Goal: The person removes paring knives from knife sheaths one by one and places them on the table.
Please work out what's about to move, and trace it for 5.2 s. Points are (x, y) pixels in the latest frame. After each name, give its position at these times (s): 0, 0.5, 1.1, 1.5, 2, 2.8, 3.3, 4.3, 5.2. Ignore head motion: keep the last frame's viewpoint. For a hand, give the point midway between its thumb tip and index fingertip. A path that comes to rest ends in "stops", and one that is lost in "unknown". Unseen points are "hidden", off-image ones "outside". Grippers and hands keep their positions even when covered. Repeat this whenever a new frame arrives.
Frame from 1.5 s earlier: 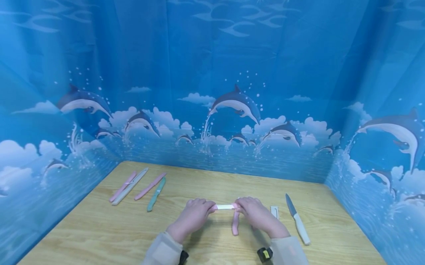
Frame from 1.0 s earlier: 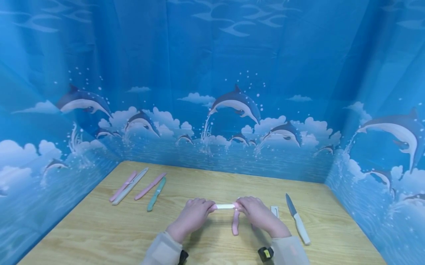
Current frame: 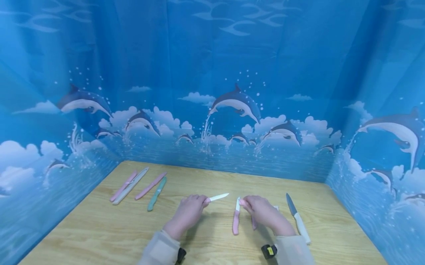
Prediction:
pink knife sheath: (244, 202) (237, 200) (223, 200) (218, 205) (220, 215) stops
left hand: (207, 203) (204, 204) (201, 207) (201, 212) (202, 214) (203, 214) (181, 190) (155, 186) (154, 201)
right hand: (239, 205) (234, 199) (223, 208) (220, 210) (218, 213) stops

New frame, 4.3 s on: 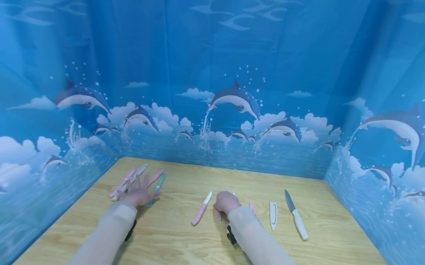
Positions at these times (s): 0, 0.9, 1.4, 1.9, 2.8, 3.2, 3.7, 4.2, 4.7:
green-handled paring knife: (152, 199) (154, 193) (153, 191) (153, 188) (185, 191) (195, 196) (205, 202) (211, 205) (213, 206)
green knife sheath: (161, 181) (160, 182) (160, 182) (161, 182) (195, 188) (205, 194) (215, 202) (221, 204) (224, 206)
left hand: (154, 183) (153, 198) unknown
right hand: (218, 211) (218, 211) (216, 210) (211, 196) (200, 194) (206, 194) (215, 205) (218, 208) (220, 209)

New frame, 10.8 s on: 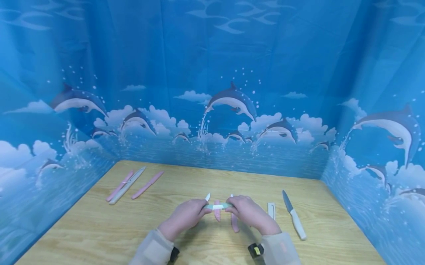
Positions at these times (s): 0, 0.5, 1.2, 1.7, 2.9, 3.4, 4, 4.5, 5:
green-handled paring knife: (211, 208) (210, 208) (210, 207) (210, 207) (209, 206) (209, 206) (208, 206) (208, 206) (202, 201)
green knife sheath: (226, 206) (227, 206) (227, 206) (227, 206) (229, 205) (230, 205) (230, 204) (232, 204) (242, 197)
left hand: (209, 212) (209, 212) (208, 213) (208, 212) (207, 213) (207, 213) (207, 212) (206, 212) (200, 207)
right hand: (225, 209) (225, 209) (226, 210) (226, 210) (227, 209) (229, 210) (229, 209) (230, 209) (240, 201)

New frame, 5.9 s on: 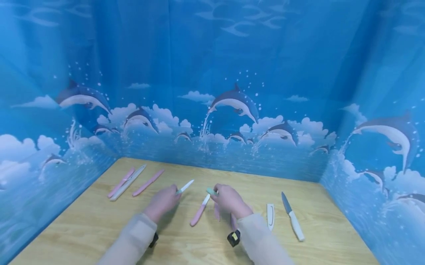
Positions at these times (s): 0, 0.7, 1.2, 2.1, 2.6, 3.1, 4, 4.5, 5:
green-handled paring knife: (181, 191) (176, 195) (178, 196) (175, 202) stops
green knife sheath: (211, 192) hidden hidden hidden hidden hidden hidden hidden (198, 198)
left hand: (177, 195) (171, 201) (172, 201) (169, 181) (158, 173) (150, 177) unknown
right hand: (211, 195) (190, 200) (189, 202) (190, 206) (191, 207) (191, 208) (190, 205) (190, 205) (193, 187)

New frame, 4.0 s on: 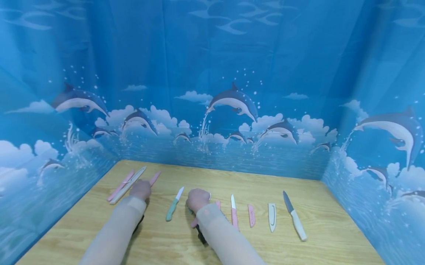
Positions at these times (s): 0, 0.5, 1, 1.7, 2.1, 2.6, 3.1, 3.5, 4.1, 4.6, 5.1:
pink knife with pink sheath: hidden hidden hidden (193, 179) (209, 186) (222, 201) (226, 206) stops
right hand: (190, 206) (190, 207) (193, 188) unknown

